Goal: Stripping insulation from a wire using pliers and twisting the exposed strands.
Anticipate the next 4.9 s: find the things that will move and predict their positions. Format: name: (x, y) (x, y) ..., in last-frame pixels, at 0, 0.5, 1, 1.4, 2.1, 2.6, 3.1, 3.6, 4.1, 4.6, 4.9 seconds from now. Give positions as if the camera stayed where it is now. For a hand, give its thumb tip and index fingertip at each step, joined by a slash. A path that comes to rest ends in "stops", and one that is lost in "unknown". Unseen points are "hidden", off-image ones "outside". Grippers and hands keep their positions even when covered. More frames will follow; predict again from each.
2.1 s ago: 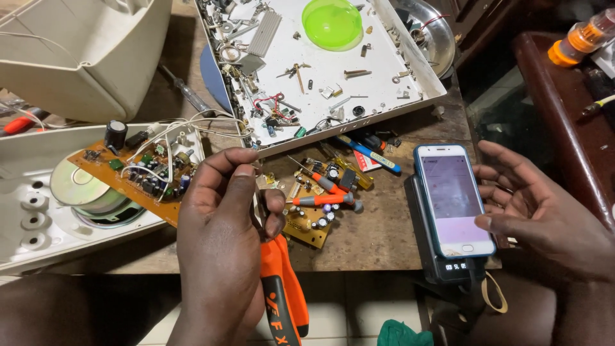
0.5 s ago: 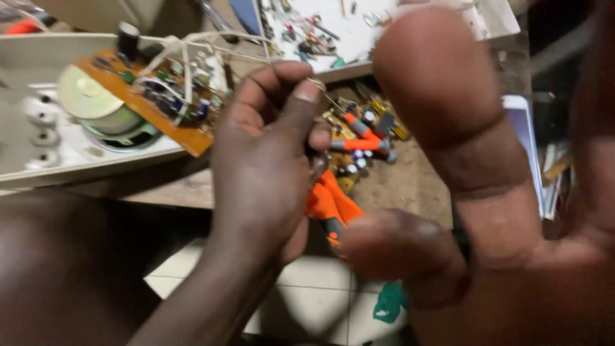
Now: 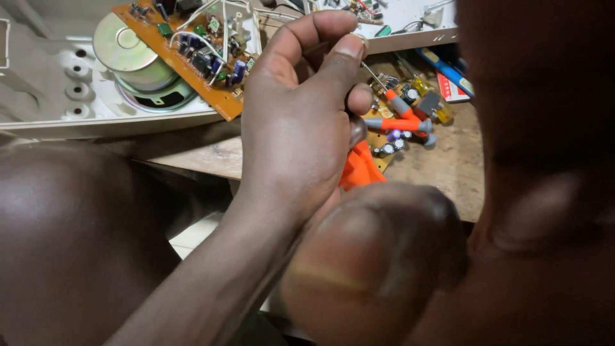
orange and grey pliers: (359, 165) (340, 161) (331, 151) (363, 172) (433, 137) (428, 143) (421, 145) (415, 147) (419, 149) (425, 143) (426, 143)
short thin piece of wire: (362, 40) (327, 18) (314, 20) (372, 46) (396, 51) (420, 77) (396, 60) (391, 58) (390, 63) (402, 60) (397, 64)
left hand: (356, 40)/(355, 27) (321, 24)/(317, 11) (307, 24)/(305, 13) (371, 54)/(361, 42) (385, 51)/(395, 37) (413, 76)/(408, 70) (391, 65)/(380, 62) (384, 65)/(373, 62) (385, 70)/(394, 62) (395, 67)/(392, 66) (389, 66)/(389, 66)

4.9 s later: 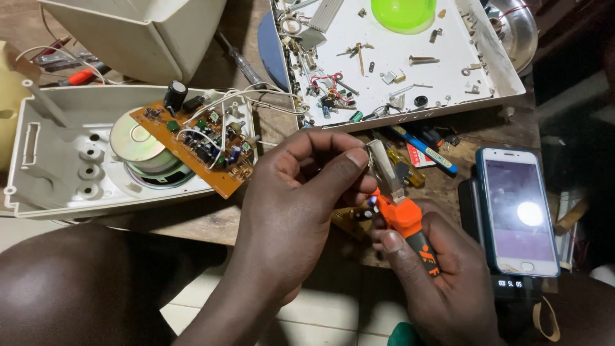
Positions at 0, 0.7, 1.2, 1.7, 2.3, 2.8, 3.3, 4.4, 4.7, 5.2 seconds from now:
orange and grey pliers: (400, 211) (405, 213) (403, 214) (402, 213) (393, 214) (401, 218) (398, 220) (413, 206) (412, 204) (408, 206)
short thin piece of wire: (367, 151) (372, 155) (372, 154) (372, 154) (360, 156) (368, 158) (363, 156) (378, 157) (372, 151) (368, 153)
left hand: (361, 153)/(362, 152) (365, 159)/(366, 150) (367, 159)/(360, 149) (361, 156)/(360, 158) (354, 159)/(358, 166) (362, 158)/(364, 167) (361, 164)/(359, 168) (370, 160)/(367, 147) (370, 158)/(363, 143) (364, 154)/(365, 139)
right hand: (392, 235)/(375, 227) (397, 239)/(376, 216) (397, 241)/(373, 213) (395, 237)/(380, 230) (384, 232)/(395, 227) (392, 240)/(379, 228) (390, 239)/(376, 246) (410, 230)/(391, 212) (414, 232)/(411, 246) (410, 231)/(395, 222)

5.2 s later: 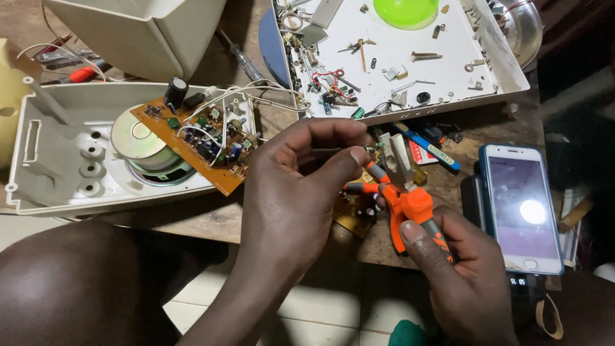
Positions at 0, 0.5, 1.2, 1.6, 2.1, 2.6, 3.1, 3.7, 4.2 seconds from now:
orange and grey pliers: (407, 203) (380, 198) (370, 207) (370, 213) (371, 219) stops
short thin piece of wire: (367, 149) (356, 148) (373, 172) (370, 182) (351, 178) (352, 178) (352, 177) (351, 177) (347, 174)
left hand: (363, 151)/(364, 135) (351, 152)/(358, 140) (365, 174)/(377, 163) (355, 182)/(376, 175) (352, 188)/(377, 182) (354, 189)/(379, 183) (352, 188)/(380, 182) (349, 188)/(377, 183) (344, 187)/(374, 180)
right hand: (409, 228)/(394, 220) (373, 215)/(390, 214) (383, 242)/(376, 211) (388, 255)/(371, 212) (511, 190)/(539, 145) (572, 178)/(548, 173) (564, 177)/(572, 148) (557, 269)/(580, 160) (591, 214)/outside

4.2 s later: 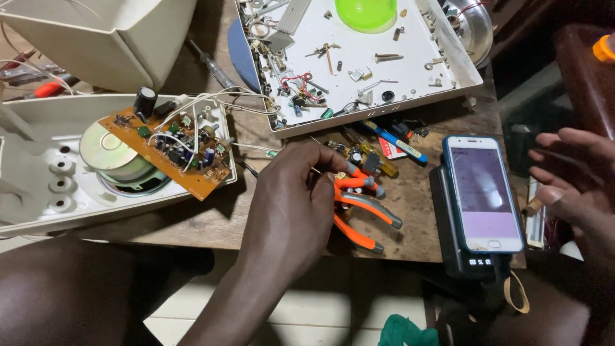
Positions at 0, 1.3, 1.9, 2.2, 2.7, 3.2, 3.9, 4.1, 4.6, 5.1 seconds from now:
orange and grey pliers: (342, 210) (342, 210) (342, 210) (342, 210) (342, 210) (342, 210) (333, 198) (359, 190) (352, 199) (360, 203)
short thin piece of wire: (318, 171) (336, 179) (336, 180) (336, 181) (332, 174) (339, 175) (322, 141) (290, 120) (305, 131) (314, 140)
left hand: (316, 183)/(344, 175) (319, 182)/(344, 173) (320, 189)/(350, 172) (322, 189)/(349, 171) (324, 184)/(348, 166) (327, 184)/(348, 168) (324, 146)/(321, 125) (292, 124)/(286, 104) (303, 135)/(302, 113) (312, 144)/(318, 131)
right hand: (544, 193)/(564, 138) (521, 240)/(528, 144) (516, 216)/(523, 144) (512, 207)/(519, 145) (537, 182)/(545, 143) (534, 161)/(545, 141) (340, 227)/(351, 219) (370, 218)/(374, 226) (386, 196)/(339, 205) (378, 168)/(315, 177)

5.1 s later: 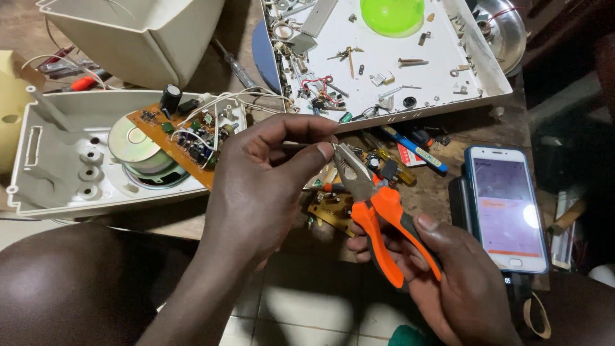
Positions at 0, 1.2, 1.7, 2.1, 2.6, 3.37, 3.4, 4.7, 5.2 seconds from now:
short thin piece of wire: (333, 142) (330, 145) (340, 139) (342, 140) (351, 154) (331, 165) (329, 166) (363, 156) (366, 169)
left hand: (332, 146)/(338, 133) (329, 149)/(332, 135) (338, 143)/(346, 126) (340, 144)/(343, 126) (335, 155)/(351, 152) (367, 171)/(358, 152) (365, 172)/(353, 150) (346, 159)/(357, 153) (350, 169)/(366, 159)
right hand: (397, 174)/(332, 179) (392, 241)/(386, 247) (422, 222)/(365, 233) (420, 224)/(380, 245) (427, 221)/(417, 267) (432, 222)/(403, 273) (428, 221)/(394, 267) (418, 241)/(424, 292) (400, 241)/(404, 284)

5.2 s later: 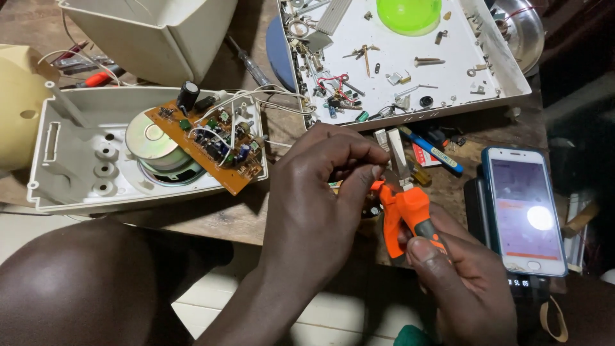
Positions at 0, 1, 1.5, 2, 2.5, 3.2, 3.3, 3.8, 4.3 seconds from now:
orange and grey pliers: (404, 204) (402, 204) (402, 204) (424, 213) (416, 207) (432, 201) (433, 202) (403, 189) (403, 196)
short thin piece of wire: (386, 166) (385, 168) (383, 170) (410, 181) (408, 168) (405, 160) (407, 159) (391, 144) (396, 164)
left hand: (369, 166)/(386, 157) (364, 171)/(374, 170) (366, 173)/(377, 166) (394, 178)/(406, 173) (387, 166)/(399, 160) (401, 161)/(402, 159) (401, 163)/(404, 158) (386, 148)/(384, 144) (383, 167)/(392, 161)
right hand: (418, 240)/(421, 283) (405, 243)/(396, 267) (400, 239)/(392, 263) (404, 239)/(404, 248) (394, 225)/(392, 246) (411, 233)/(394, 230) (414, 232)/(392, 235) (390, 222)/(376, 232) (395, 229)/(381, 251)

